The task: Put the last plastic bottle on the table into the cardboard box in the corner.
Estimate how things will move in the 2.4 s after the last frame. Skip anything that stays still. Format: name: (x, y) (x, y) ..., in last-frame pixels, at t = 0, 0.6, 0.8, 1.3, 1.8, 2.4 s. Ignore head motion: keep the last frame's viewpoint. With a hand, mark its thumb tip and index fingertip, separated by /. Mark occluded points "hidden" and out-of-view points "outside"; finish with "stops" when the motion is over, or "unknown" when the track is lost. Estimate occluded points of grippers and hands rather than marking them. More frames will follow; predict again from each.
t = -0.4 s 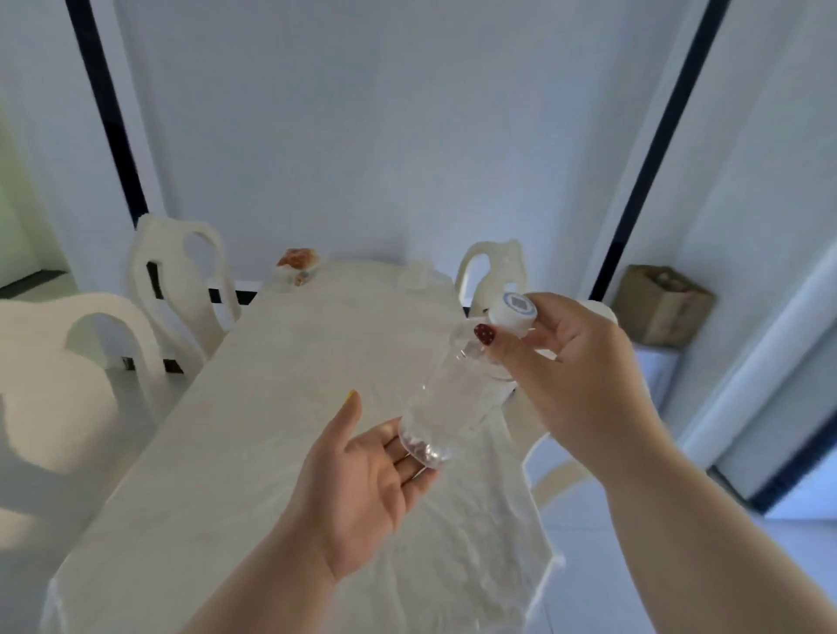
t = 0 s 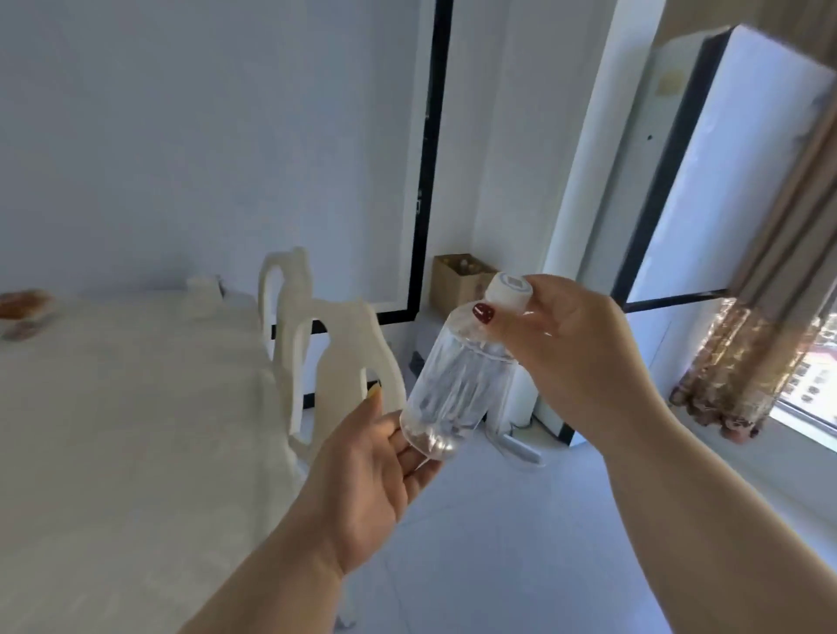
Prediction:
clear plastic bottle with white cap: (462, 375) (586, 281) (560, 259) (520, 226) (490, 218) (470, 260)
left hand: (385, 389)/(440, 400) (545, 293)/(564, 309) (526, 266)/(544, 284) (497, 233)/(512, 246) (466, 223)/(472, 234) (454, 233)/(459, 242)
right hand: (480, 309)/(482, 304) (603, 239)/(600, 241) (569, 224)/(569, 225) (524, 203)/(524, 206) (490, 208)/(491, 208) (469, 257)/(468, 255)

